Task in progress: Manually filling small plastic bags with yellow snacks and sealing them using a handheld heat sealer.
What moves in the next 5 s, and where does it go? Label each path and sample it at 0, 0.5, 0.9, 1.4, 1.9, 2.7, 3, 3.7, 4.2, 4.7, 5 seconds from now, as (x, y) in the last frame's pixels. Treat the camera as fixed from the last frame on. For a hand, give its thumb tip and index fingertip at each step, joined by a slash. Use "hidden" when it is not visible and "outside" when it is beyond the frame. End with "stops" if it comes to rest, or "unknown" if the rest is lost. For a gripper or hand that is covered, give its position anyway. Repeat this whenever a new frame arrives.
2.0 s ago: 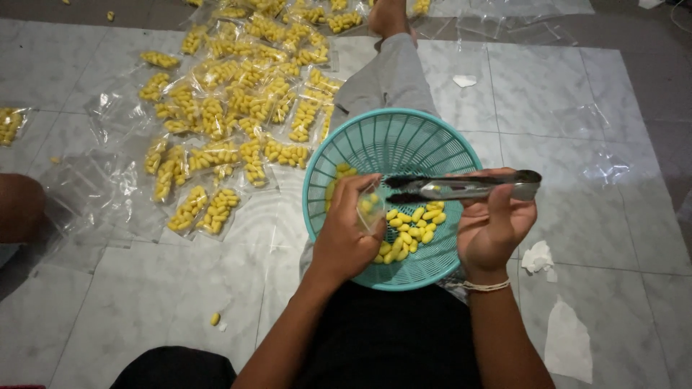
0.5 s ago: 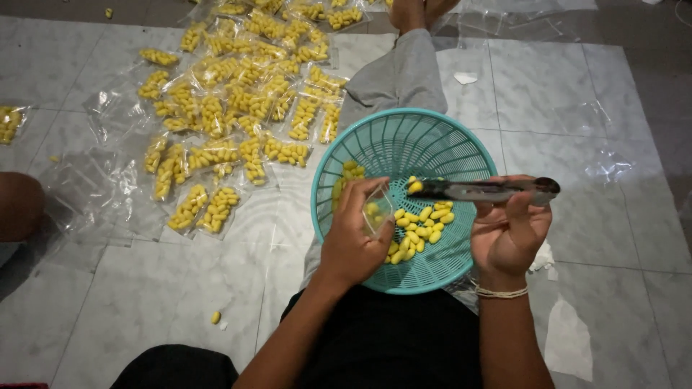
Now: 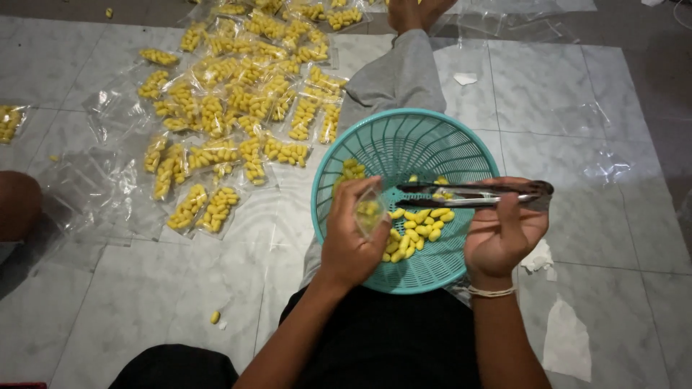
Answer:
metal tongs: (476, 196) (438, 200) (479, 199) (477, 214) (488, 227) (454, 223) (437, 220) (489, 235) (487, 244) (465, 219) (439, 215)
small clear bag of yellow snacks: (369, 213) (364, 213) (364, 217) (375, 223) (392, 237) (362, 240) (348, 234) (379, 233) (384, 236) (374, 229) (349, 210)
teal plastic basket: (407, 200) (407, 200) (407, 200) (407, 200) (407, 200) (407, 200) (407, 200) (407, 200) (407, 200) (407, 200) (408, 174)
left hand: (383, 216)/(378, 178) (380, 213)/(369, 178) (382, 217)/(371, 183) (389, 228)/(386, 190) (406, 241)/(410, 207) (383, 238)/(374, 207) (376, 238)/(361, 199) (398, 243)/(386, 205) (403, 249)/(390, 201) (393, 234)/(374, 195) (368, 215)/(344, 184)
right hand: (513, 195)/(514, 185) (426, 199)/(444, 192) (515, 202)/(524, 197) (509, 214)/(515, 201) (506, 224)/(521, 214) (442, 222)/(463, 209) (416, 227)/(434, 212) (521, 241)/(529, 223) (509, 255)/(521, 234) (451, 215)/(477, 208) (435, 219)/(454, 209)

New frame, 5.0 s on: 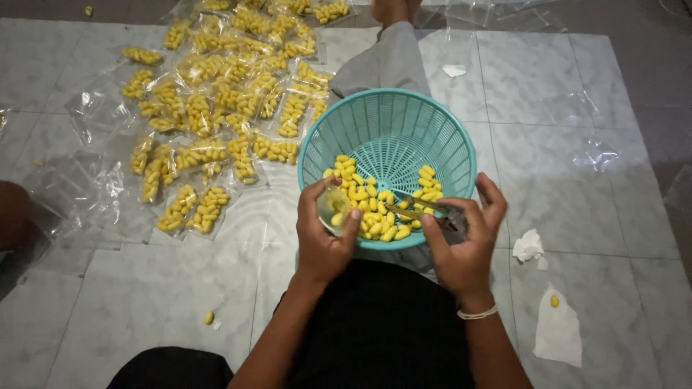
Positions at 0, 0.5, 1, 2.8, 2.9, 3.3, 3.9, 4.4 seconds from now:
metal tongs: (426, 210) (456, 206) (462, 173) (459, 200) (458, 200) (437, 197) (421, 266) (428, 268)
small clear bag of yellow snacks: (335, 207) (338, 217) (343, 158) (331, 233) (331, 233) (331, 233) (331, 233) (374, 268)
teal plastic basket: (387, 170) (405, 140) (415, 55) (387, 138) (383, 142) (365, 148) (367, 239) (378, 235)
left hand: (356, 212)/(330, 181) (364, 218)/(330, 186) (375, 184)/(326, 140) unknown
right hand: (423, 214)/(441, 203) (453, 218)/(469, 197) (485, 181)/(486, 174) (497, 182)/(485, 190) (492, 181)/(482, 192) (464, 178)/(457, 193) (439, 251)/(436, 258) (439, 264)/(437, 265)

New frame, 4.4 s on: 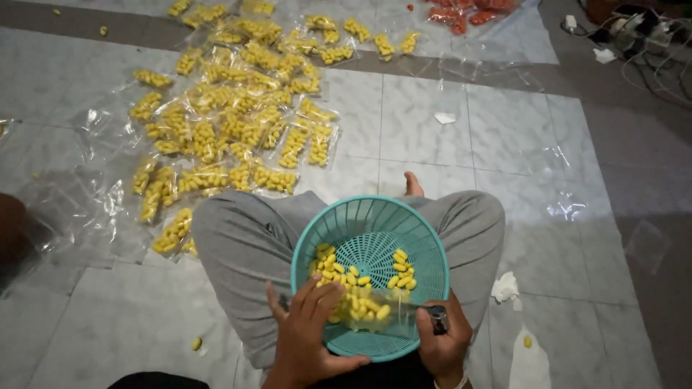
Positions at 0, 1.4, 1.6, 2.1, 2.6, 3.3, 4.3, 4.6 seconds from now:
metal tongs: (414, 310) (385, 285) (386, 287) (412, 295) (396, 331) (386, 286) (402, 292) (383, 300)
small clear bag of yellow snacks: (365, 310) (332, 289) (333, 290) (337, 288) (345, 292) (339, 291) stops
teal plastic basket: (371, 278) (367, 264) stops
left hand: (371, 360)/(343, 290) (341, 283)/(335, 261) (343, 285)/(338, 263) (345, 284)/(342, 262) (351, 291)/(350, 268) (355, 288)/(347, 267) stops
right hand: (424, 307)/(422, 307) (373, 295)/(387, 277) (373, 296)/(388, 280) (405, 302)/(418, 292) (378, 335)/(398, 318) (371, 286)/(383, 279) (391, 300)/(404, 283) (368, 305)/(381, 292)

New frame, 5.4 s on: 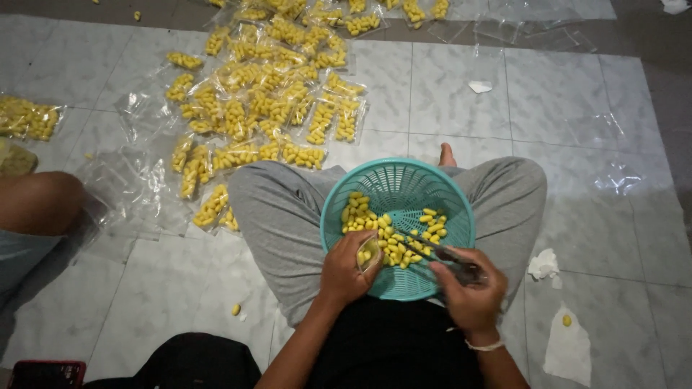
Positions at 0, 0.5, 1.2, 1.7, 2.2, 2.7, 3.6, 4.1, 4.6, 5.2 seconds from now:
metal tongs: (439, 255) (432, 276) (416, 256) (409, 254) (442, 259) (422, 291) (419, 245) (423, 288) (394, 281) (407, 282)
left hand: (382, 253)/(374, 232) (383, 254)/(374, 231) (377, 253)/(373, 231) (364, 247)/(374, 234) (389, 261)/(376, 235) (390, 269)/(378, 235) (389, 264)/(374, 238) (391, 272)/(377, 239) (383, 276)/(381, 243) (383, 270)/(379, 236)
right hand: (432, 265)/(443, 251) (431, 286)/(444, 262) (403, 262)/(417, 249) (398, 265)/(411, 244) (436, 271)/(449, 253) (409, 309)/(421, 276) (406, 253)/(418, 238) (410, 301)/(423, 277) (376, 287)/(383, 279) (393, 288)/(406, 274)

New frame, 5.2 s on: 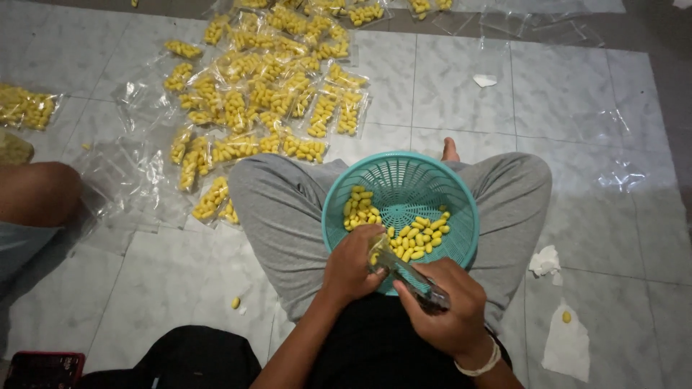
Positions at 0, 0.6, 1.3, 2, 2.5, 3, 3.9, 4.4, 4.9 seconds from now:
metal tongs: (411, 278) (454, 260) (445, 258) (465, 258) (432, 266) (433, 283) (406, 267) stops
small clear bag of yellow snacks: (377, 253) (376, 249) (376, 249) (376, 246) (372, 245) (377, 246) (394, 233) (402, 175) (409, 142)
left hand: (385, 265)/(382, 230) (390, 256)/(379, 225) (388, 253)/(382, 225) (385, 252)/(379, 227) (381, 251)/(377, 226) (379, 255)/(383, 229) (394, 202)/(406, 206) (409, 136)/(405, 140) (401, 103)/(403, 105)
right hand: (396, 284)/(410, 269) (433, 263)/(456, 245) (432, 263)/(445, 250) (447, 269)/(462, 248) (416, 274)/(428, 254) (422, 302)/(433, 270) (406, 206)/(406, 198) (419, 134)/(422, 145) (423, 109)/(420, 114)

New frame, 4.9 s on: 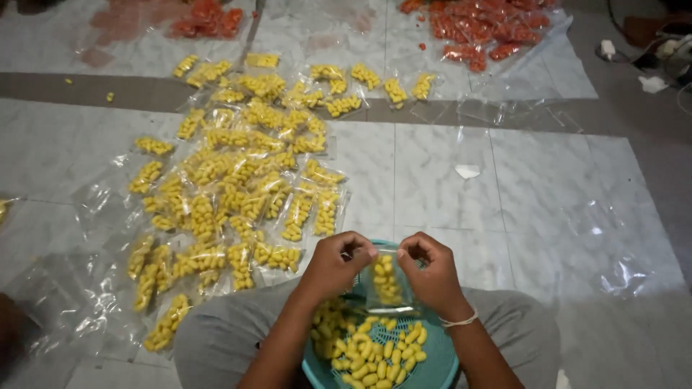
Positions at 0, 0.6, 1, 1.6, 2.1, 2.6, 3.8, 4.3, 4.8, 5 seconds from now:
small clear bag of yellow snacks: (387, 280) (384, 288) (382, 301) (379, 310) (384, 316) (329, 277) (318, 238) stops
teal plastic basket: (381, 326) (381, 326) (381, 326) (381, 326) (381, 326) (381, 326) (391, 381) (375, 374) (370, 382) (370, 382)
empty clear plastic bag: (623, 277) (623, 277) (623, 277) (623, 277) (623, 277) (623, 277) (616, 273) (569, 298) (548, 292) (421, 243)
left hand: (373, 251)/(376, 249) (368, 259)/(363, 264) (374, 264)/(375, 270) (376, 264)/(373, 276) (377, 273)/(374, 281) (278, 237)/(282, 235) (352, 312)/(362, 293) (312, 323)/(337, 288) (344, 283)/(342, 259) (355, 246)/(351, 225)
right hand: (400, 249)/(397, 255) (392, 254)/(389, 257) (383, 267)/(380, 269) (386, 276)/(383, 279) (387, 283)/(387, 285) (405, 279)/(402, 224) (564, 273)/(594, 257) (571, 310)/(570, 315) (583, 287)/(584, 285) (465, 236)/(461, 239)

